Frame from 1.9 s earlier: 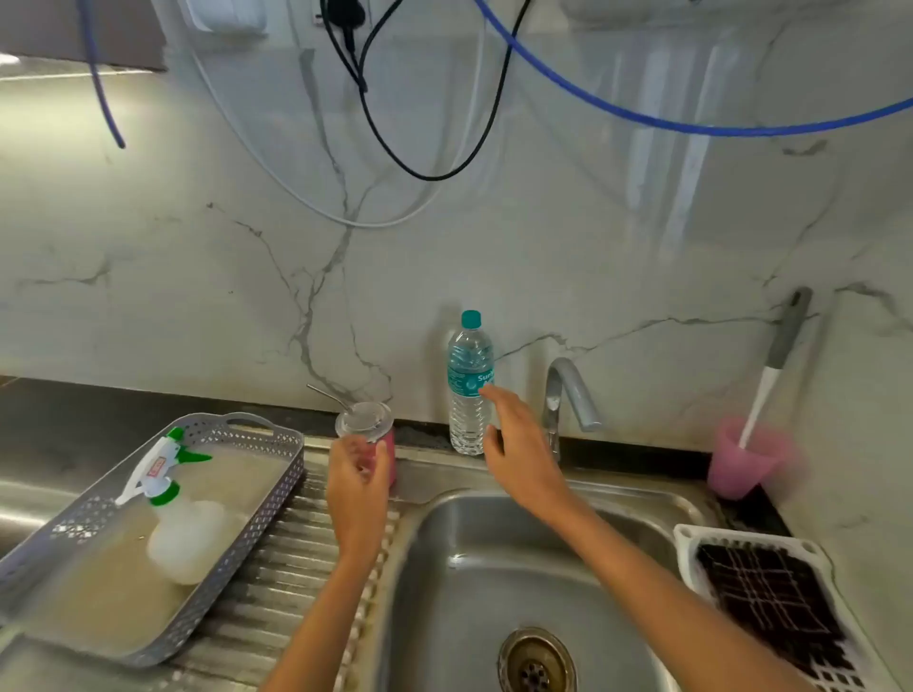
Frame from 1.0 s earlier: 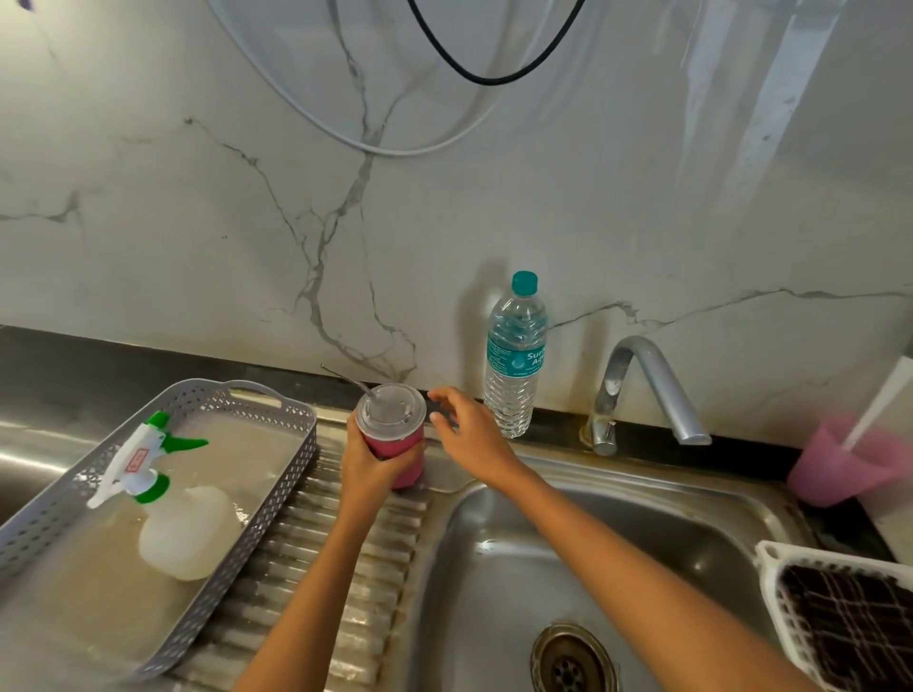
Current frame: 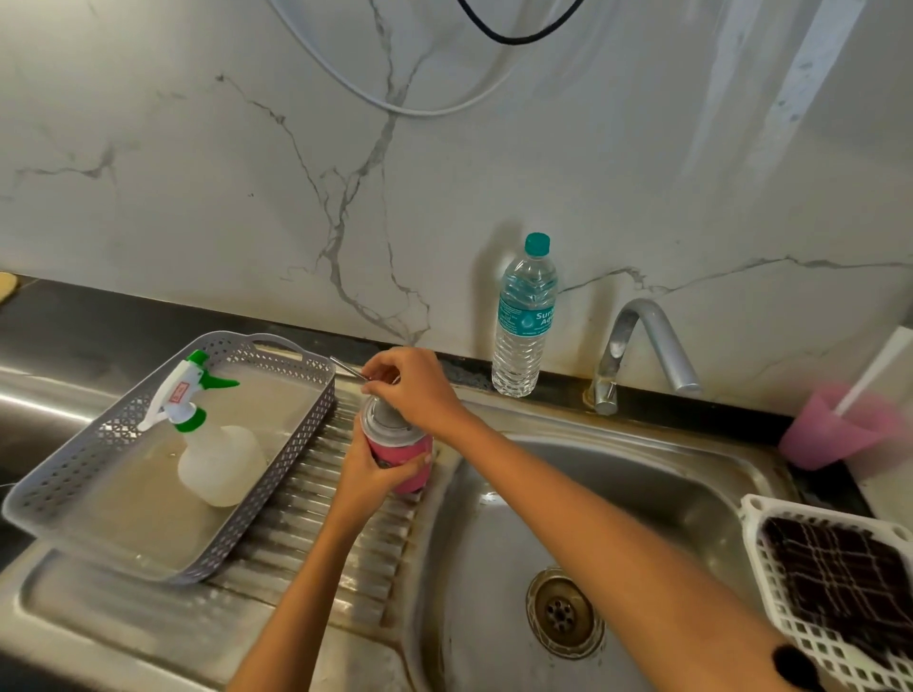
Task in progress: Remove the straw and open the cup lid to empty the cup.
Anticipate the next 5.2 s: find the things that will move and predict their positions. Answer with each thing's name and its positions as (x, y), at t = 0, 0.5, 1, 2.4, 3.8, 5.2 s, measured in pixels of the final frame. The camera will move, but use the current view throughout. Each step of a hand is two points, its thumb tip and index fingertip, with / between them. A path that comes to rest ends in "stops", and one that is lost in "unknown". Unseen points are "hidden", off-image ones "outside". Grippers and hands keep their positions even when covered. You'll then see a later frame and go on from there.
pink steel tumbler cup: (401, 455) (403, 451) (403, 453) (435, 468) (561, 532) (411, 514)
bent metal straw: (354, 374) (423, 290) (462, 389) (436, 402) stops
clear round cup lid: (391, 424) (397, 414) (397, 415) (439, 428) (585, 474) (429, 436)
left hand: (432, 461)/(393, 405) (435, 467)/(392, 403) (435, 465)/(390, 404) (471, 486)/(431, 422) (608, 556)/(569, 462) (449, 546)/(401, 467)
right hand: (361, 385)/(361, 373) (437, 259)/(443, 248) (476, 389)/(484, 385) (464, 390)/(458, 390) (556, 492)/(570, 438) (416, 464)/(423, 417)

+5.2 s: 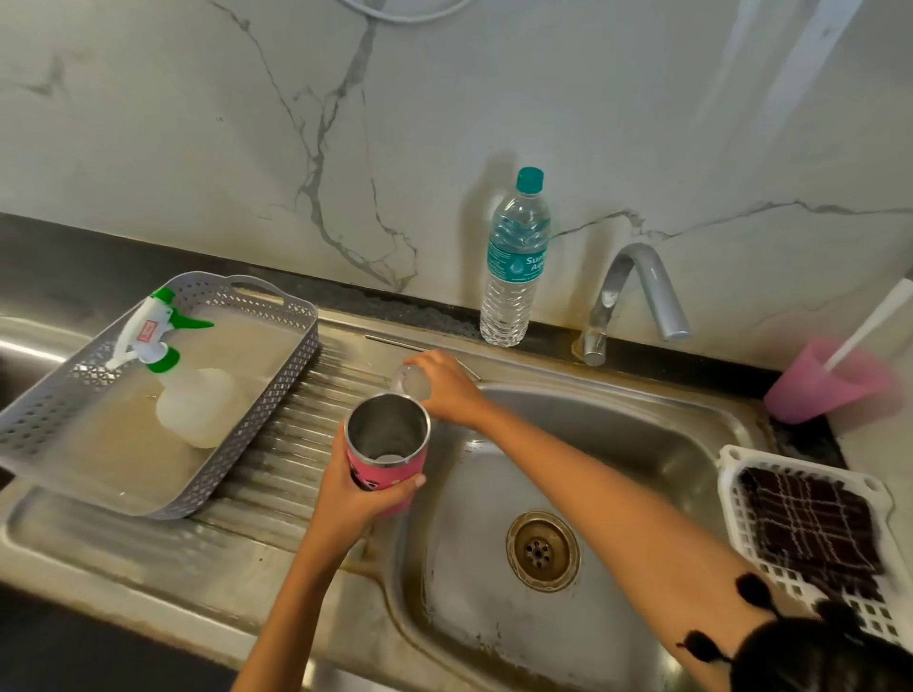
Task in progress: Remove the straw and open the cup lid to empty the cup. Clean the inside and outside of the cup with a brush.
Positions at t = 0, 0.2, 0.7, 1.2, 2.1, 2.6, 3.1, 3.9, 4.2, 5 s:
pink steel tumbler cup: (388, 457) (375, 450) (402, 457) (585, 510) (651, 437) (652, 430) (642, 443) (663, 434) (680, 407) (653, 413)
clear round cup lid: (412, 382) (393, 384) (400, 386) stops
grey and white bottle brush: (885, 308) (885, 308) (885, 308) (885, 308) (885, 308) (885, 308) (885, 308) (885, 308) (885, 308) outside
left hand: (425, 487)/(379, 411) (411, 479)/(364, 409) (440, 489)/(390, 413) (607, 564)/(580, 465) (521, 490)/(502, 454) (527, 486)/(509, 454) (541, 503)/(518, 458) (693, 477)/(668, 392) (712, 450)/(685, 366) (683, 457)/(661, 370)
right hand: (399, 410)/(407, 364) (380, 410)/(389, 369) (471, 431)/(445, 386) (570, 573)/(593, 468) (643, 472)/(644, 400) (658, 460)/(648, 395) (636, 481)/(634, 407) (729, 452)/(714, 401) (852, 362)/(844, 341) outside

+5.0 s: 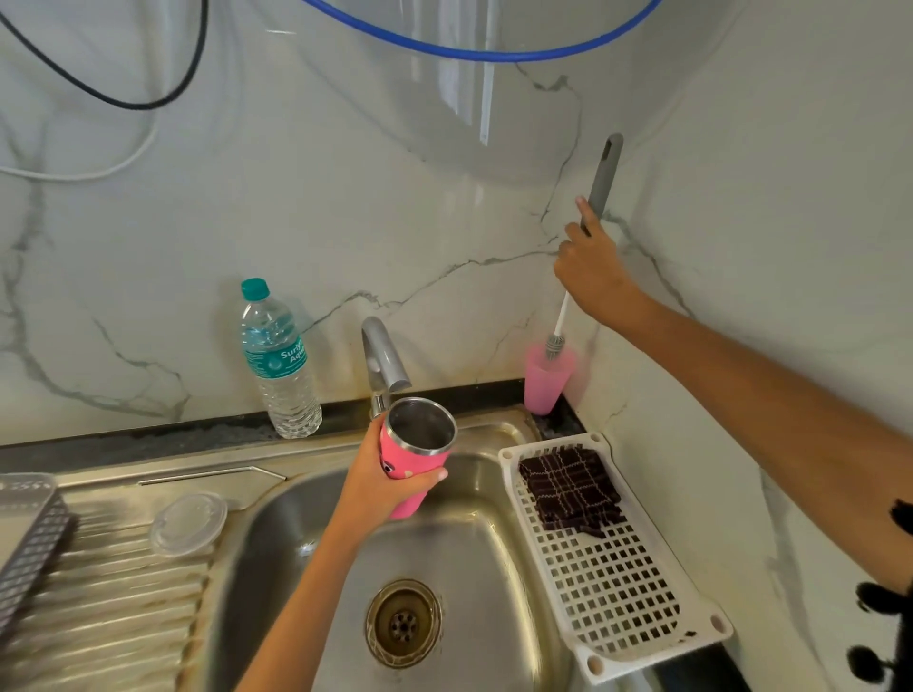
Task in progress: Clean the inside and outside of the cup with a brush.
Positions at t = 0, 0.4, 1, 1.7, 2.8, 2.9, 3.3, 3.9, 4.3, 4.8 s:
pink steel tumbler cup: (414, 452) (385, 486) (336, 530) (325, 549) (332, 540) (330, 537) (325, 520) (330, 520) (328, 503) (324, 518)
grey and white bottle brush: (585, 245) (628, 227) (546, 511) (462, 533) (474, 488) (476, 495) (478, 495) (476, 477) (480, 492) (474, 480)
left hand: (446, 479)/(409, 414) (422, 513)/(382, 439) (369, 578)/(334, 487) (346, 598)/(335, 507) (351, 586)/(337, 499) (346, 584)/(333, 495) (339, 568)/(335, 480) (341, 569)/(336, 482) (341, 550)/(333, 467) (335, 561)/(330, 475)
right hand: (595, 274)/(593, 277) (615, 259)/(613, 265) (511, 501)/(505, 496) (409, 549)/(425, 540) (416, 499)/(450, 508) (425, 500)/(457, 512) (428, 502)/(463, 512) (419, 483)/(451, 493) (423, 492)/(457, 506) (415, 486)/(451, 499)

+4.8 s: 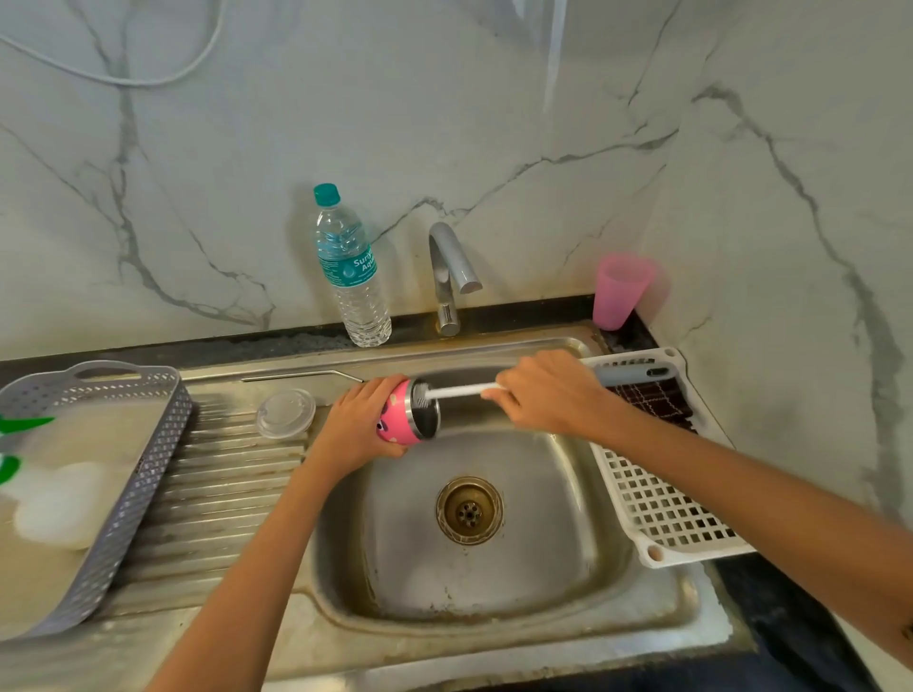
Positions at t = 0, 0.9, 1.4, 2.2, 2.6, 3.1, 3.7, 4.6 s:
grey and white bottle brush: (542, 382) (515, 388) (510, 388) (507, 381) (505, 378) (510, 401) (514, 388) (514, 405)
right hand: (484, 385)/(518, 399) (467, 394)/(501, 404) (465, 392)/(498, 403) (455, 392)/(486, 395) (460, 385)/(490, 394) (463, 402)/(491, 415) (461, 388)/(494, 403) (455, 411)/(492, 420)

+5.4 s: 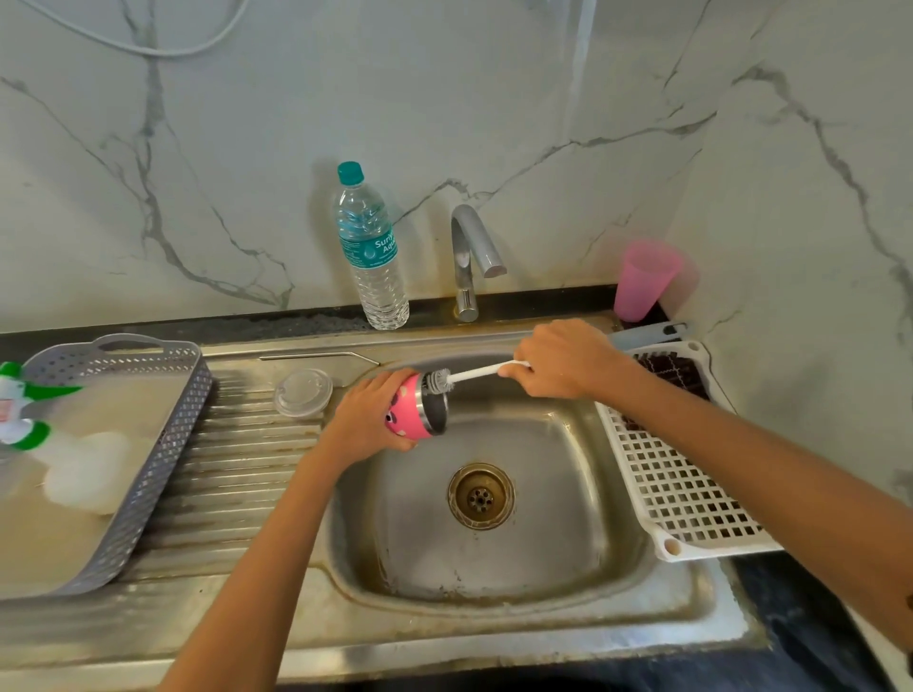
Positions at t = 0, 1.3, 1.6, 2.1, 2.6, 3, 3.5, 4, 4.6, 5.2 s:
pink steel tumbler cup: (408, 407) (400, 404) (397, 396) (400, 397) (414, 402) (400, 391) (414, 388) (396, 393) (405, 419) (403, 418)
grey and white bottle brush: (556, 357) (546, 356) (540, 359) (543, 371) (530, 380) (531, 385) (540, 387) (544, 384) (550, 368) (539, 360)
left hand: (423, 443)/(415, 370) (416, 442)/(409, 365) (413, 436)/(404, 359) (410, 436)/(408, 361) (423, 436)/(425, 363) (411, 431)/(407, 354) (422, 427)/(422, 352) (414, 432)/(399, 356) (414, 458)/(412, 383) (415, 459)/(412, 379)
right hand: (497, 361)/(539, 371) (487, 358)/(533, 369) (473, 363)/(521, 373) (478, 378)/(521, 390) (465, 391)/(508, 402) (471, 391)/(513, 406) (477, 394)/(516, 407) (485, 387)/(525, 398) (494, 374)/(538, 382) (478, 369)/(520, 377)

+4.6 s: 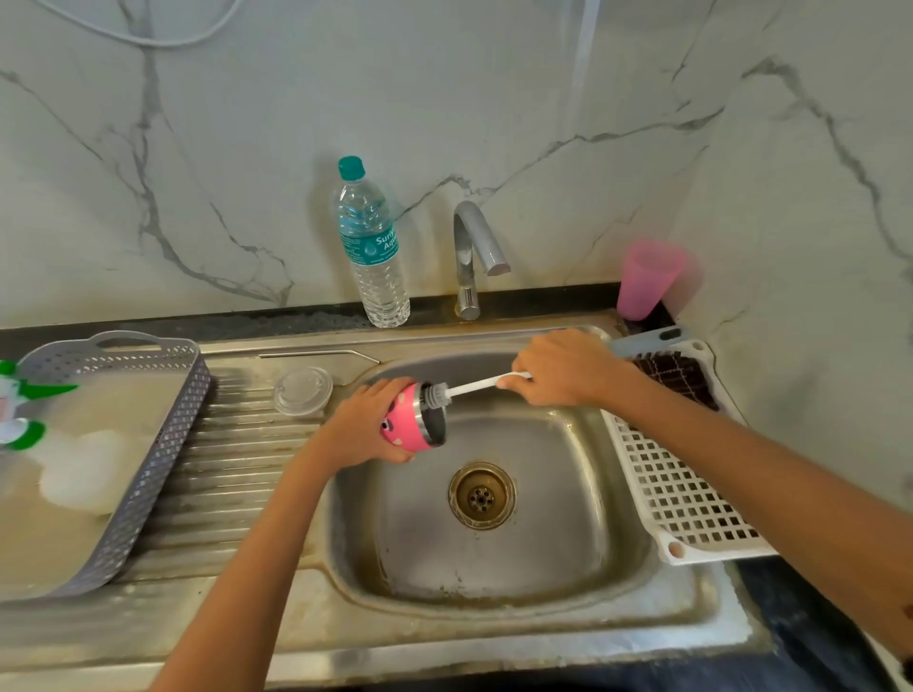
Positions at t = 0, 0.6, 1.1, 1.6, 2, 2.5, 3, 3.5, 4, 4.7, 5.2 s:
pink steel tumbler cup: (407, 418) (405, 417) (402, 416) (378, 423) (408, 429) (397, 424) (388, 418) (418, 421) (393, 423) (407, 428) (392, 432)
grey and white bottle brush: (553, 367) (543, 359) (527, 360) (522, 383) (520, 408) (536, 420) (537, 415) (532, 416) (549, 404) (531, 387) (537, 406)
left hand: (415, 458)/(414, 381) (417, 458)/(414, 377) (417, 457)/(412, 380) (394, 464)/(392, 385) (417, 470)/(422, 392) (410, 468)/(411, 386) (399, 459)/(401, 379) (426, 462)/(432, 385) (406, 462)/(404, 384) (415, 468)/(417, 390) (404, 471)/(402, 395)
right hand: (497, 373)/(541, 381) (481, 368)/(524, 376) (461, 373)/(503, 378) (462, 392)/(504, 403) (456, 419)/(501, 427) (472, 427)/(520, 438) (478, 418)/(523, 431) (469, 423)/(511, 435) (483, 405)/(529, 421) (465, 392)/(504, 404) (477, 403)/(518, 419)

